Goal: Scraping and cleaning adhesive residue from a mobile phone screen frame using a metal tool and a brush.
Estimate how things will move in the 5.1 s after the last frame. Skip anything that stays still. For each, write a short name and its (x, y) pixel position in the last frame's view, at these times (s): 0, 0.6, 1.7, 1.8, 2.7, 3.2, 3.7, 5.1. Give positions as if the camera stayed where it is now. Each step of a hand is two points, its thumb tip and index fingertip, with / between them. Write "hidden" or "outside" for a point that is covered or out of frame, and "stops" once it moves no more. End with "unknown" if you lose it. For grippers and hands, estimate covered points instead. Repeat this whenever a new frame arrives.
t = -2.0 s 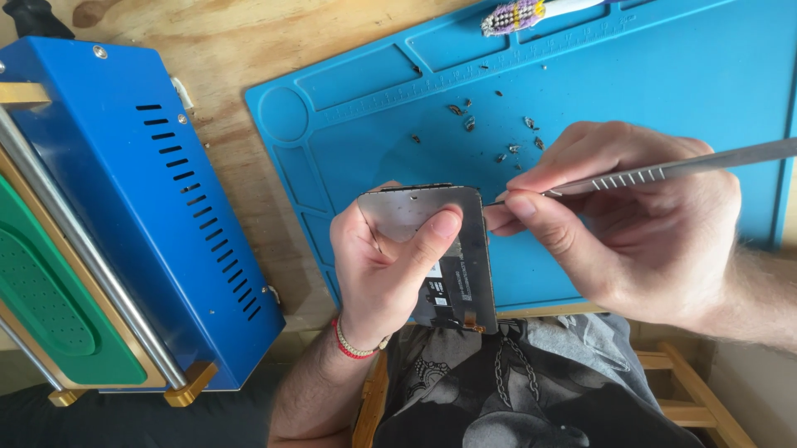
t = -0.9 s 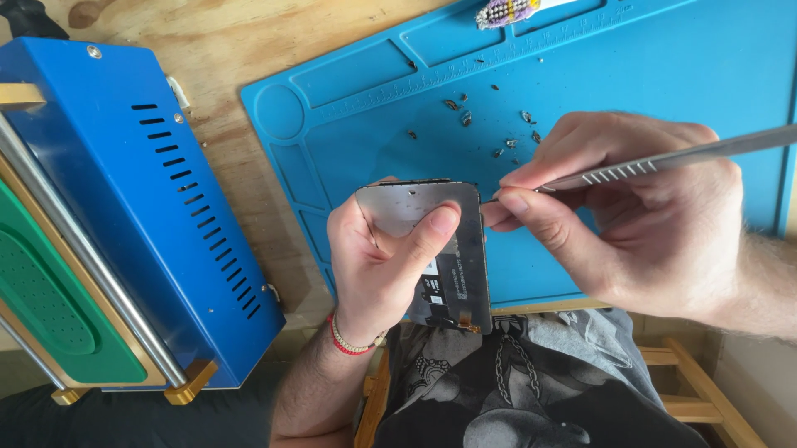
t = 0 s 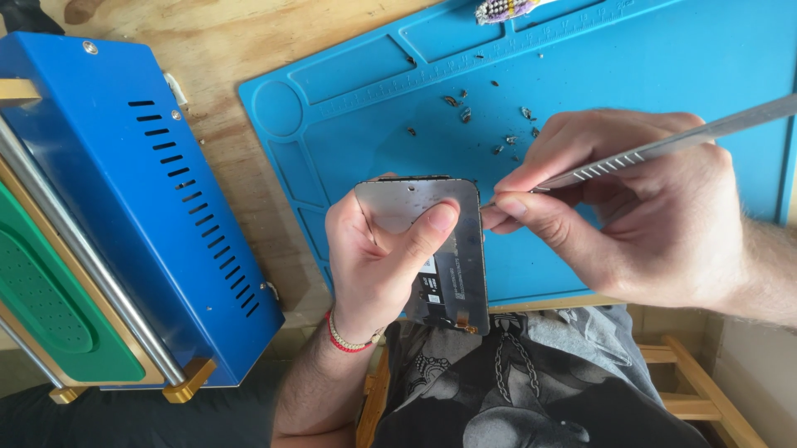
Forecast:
cracked phone screen panel: (432, 254) (433, 265) (431, 260) (432, 259) (436, 264) (426, 284) (429, 266) (435, 258)
metal scalpel: (630, 157) (612, 204) (610, 225) (607, 227) (632, 222) (608, 211) (693, 157) (643, 128)
left hand: (450, 207)/(433, 223) (454, 219)/(396, 261) (455, 215)/(405, 261) (456, 215)/(451, 257) (460, 222)/(401, 281) (440, 237)/(448, 225) (440, 211)/(445, 202) (444, 205)/(444, 194)
right hand: (500, 201)/(509, 195) (502, 224)/(480, 230) (494, 229)/(478, 221) (496, 219)/(481, 217) (527, 166)/(539, 195) (511, 188)/(478, 161) (558, 195)/(520, 209) (516, 193)/(525, 172)

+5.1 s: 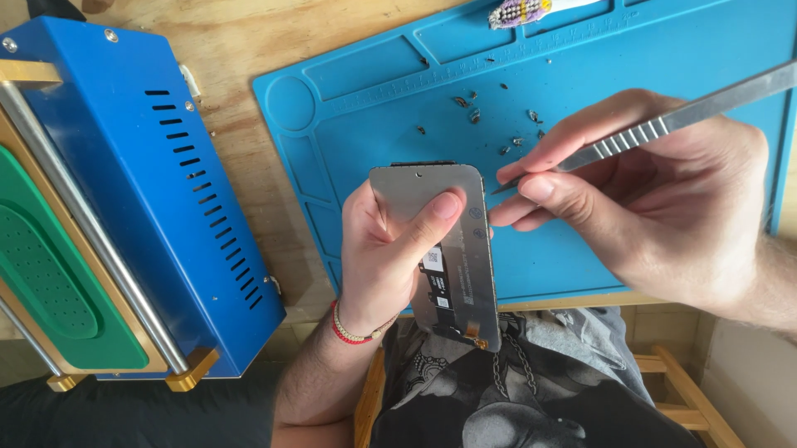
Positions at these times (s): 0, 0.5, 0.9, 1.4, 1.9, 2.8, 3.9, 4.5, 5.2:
metal scalpel: (648, 129) (648, 153) (641, 163) (624, 164) (630, 151) (627, 140) (623, 123) (611, 136) (609, 127)
right hand: (524, 189)/(533, 170) (524, 200)/(535, 181) (517, 204)/(529, 186) (511, 210)/(511, 199) (507, 188)/(525, 192) (505, 194)/(528, 186) (508, 197)/(531, 188) (503, 203)/(529, 197) (502, 204)/(527, 191)

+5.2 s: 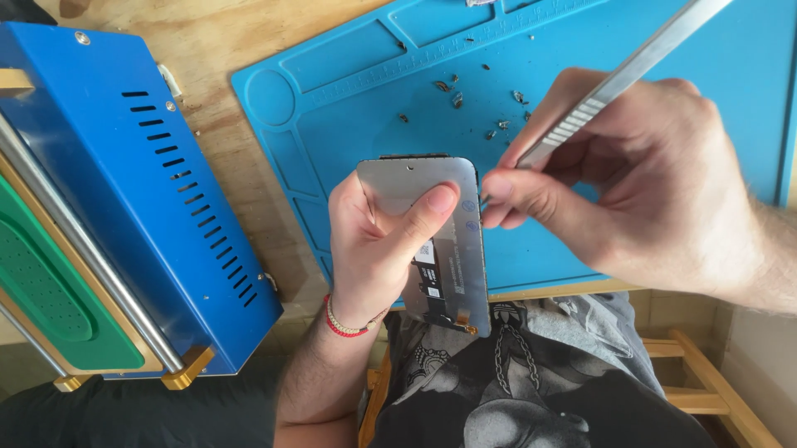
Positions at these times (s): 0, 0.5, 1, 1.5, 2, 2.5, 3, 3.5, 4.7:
cracked phone screen panel: (430, 243) (429, 240) (427, 240) (422, 236) (419, 235) (427, 225) (429, 220) (420, 208) (424, 212)
metal scalpel: (592, 103) (583, 131) (581, 135) (582, 146) (578, 143) (601, 137) (609, 186) (582, 194) (594, 194)
left hand: (446, 193)/(442, 182) (446, 190)/(441, 175) (440, 188)/(439, 169) (430, 179)/(424, 176) (425, 172)/(421, 182) (436, 227)/(444, 216) (467, 221)/(447, 232) (452, 201)/(410, 158) (460, 203)/(416, 146)
right hand: (483, 192)/(509, 176) (489, 209)/(504, 214) (486, 212)/(500, 211) (482, 232)/(497, 239) (478, 223)/(489, 225) (488, 205)/(502, 185) (490, 228)/(506, 213) (483, 228)/(494, 218) (488, 213)/(500, 203)

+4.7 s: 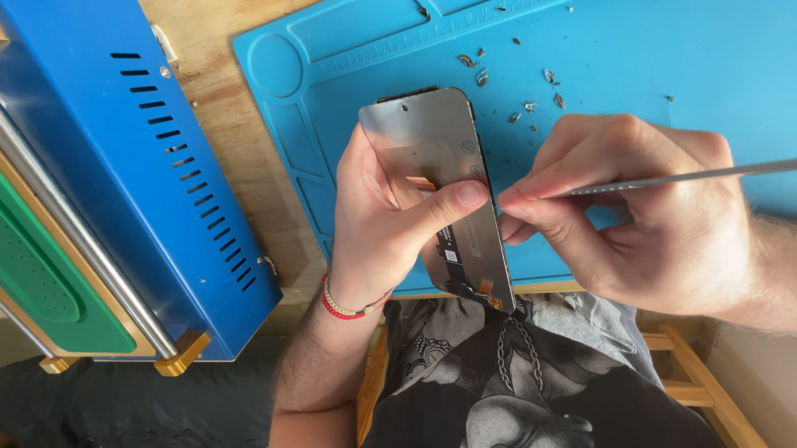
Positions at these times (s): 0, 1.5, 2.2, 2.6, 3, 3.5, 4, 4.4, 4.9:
metal scalpel: (635, 185) (636, 113) (632, 168) (631, 159) (629, 146) (638, 147) (624, 160) (628, 157) (646, 129)
left hand: (481, 191)/(435, 128) (479, 196)/(435, 129) (481, 192)/(431, 126) (482, 189)/(435, 126) (486, 189)/(438, 129) (482, 186)/(437, 126) (480, 185)/(433, 122) (478, 184)/(432, 123) (474, 205)/(429, 157)
right hand: (514, 202)/(529, 192) (524, 195)/(552, 163) (520, 199)/(541, 183) (519, 199)/(544, 184) (516, 194)/(544, 179) (516, 192)/(549, 175) (515, 201)/(539, 187) (519, 200)/(540, 188) (599, 141)/(546, 125)

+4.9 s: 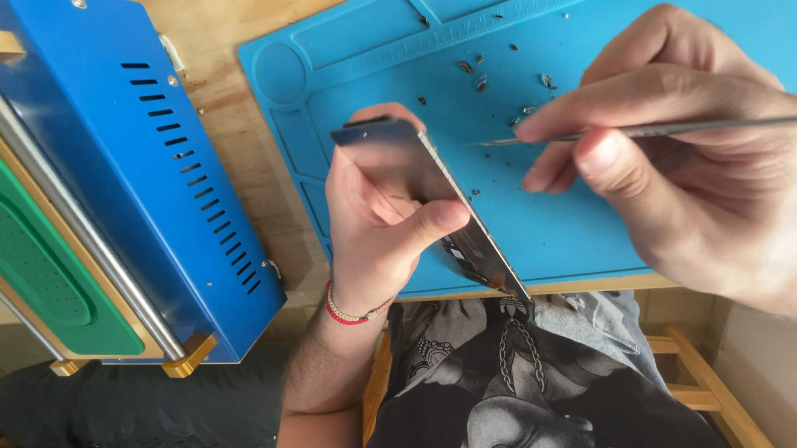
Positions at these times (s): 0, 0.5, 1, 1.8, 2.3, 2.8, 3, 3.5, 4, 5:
cracked phone screen panel: (433, 209) (392, 270) (407, 275) (437, 312) (442, 313) (446, 317) (432, 316) (380, 269) (398, 276) (419, 323)
metal scalpel: (635, 131) (544, 205) (548, 226) (556, 254) (562, 291) (560, 285) (556, 253) (600, 215) (547, 299) hidden
left hand: (469, 206)/(425, 159) (376, 303)/(389, 226) (385, 313)/(407, 230) (464, 337)/(455, 299) (457, 323)/(445, 333) (449, 333)/(444, 328) (453, 326)/(428, 295) (439, 270)/(364, 223) (402, 319)/(373, 225) (465, 329)/(465, 385)
right hand: (590, 142)/(539, 128) (520, 276)/(491, 259) (533, 305)/(510, 265) (511, 280)/(509, 272) (550, 313)/(511, 291) (546, 304)/(516, 287) (525, 292)/(517, 271) (641, 250)/(589, 248) (630, 362)/(586, 326) (610, 376)/(587, 353)

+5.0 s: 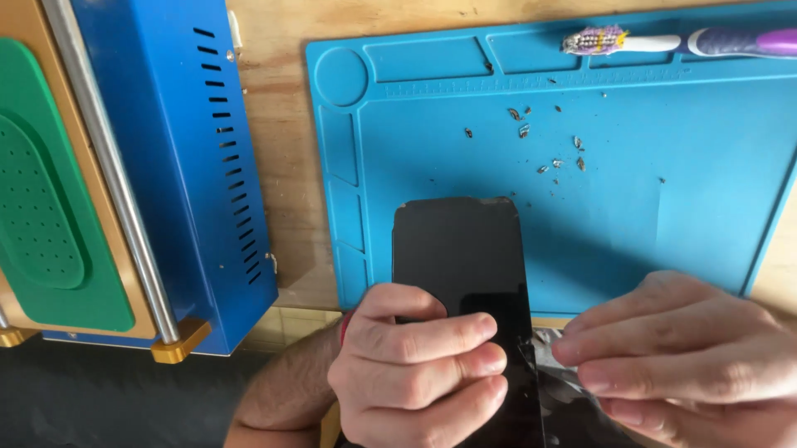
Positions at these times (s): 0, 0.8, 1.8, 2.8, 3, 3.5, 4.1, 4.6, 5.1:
cracked phone screen panel: (463, 330) (453, 327) (458, 327) (475, 343) (469, 345) (468, 351) (445, 299) (470, 261) (467, 242)
metal scalpel: hidden hidden (640, 269) (683, 149) (713, 134) (706, 187) (606, 289) (641, 274) (765, 261)
small glass shard with adhesive: hidden hidden hidden (605, 147) (607, 138) (615, 112) stops
left hand: (510, 339)/(505, 391) (484, 364)/(500, 397) (476, 352)/(486, 370) (510, 365)/(526, 392) (497, 380)/(521, 394) (499, 379)/(519, 397) (490, 362)/(501, 334) (435, 346)/(397, 130) (505, 239)/(487, 267)
right hand: (610, 397)/(595, 374) (597, 405)/(603, 380) (608, 286)/(561, 276) (620, 124)/(626, 138) (682, 91)/(656, 109) (665, 145)/(640, 161) (538, 349)/(512, 281) (552, 321)/(558, 286) (749, 268)/(689, 192)

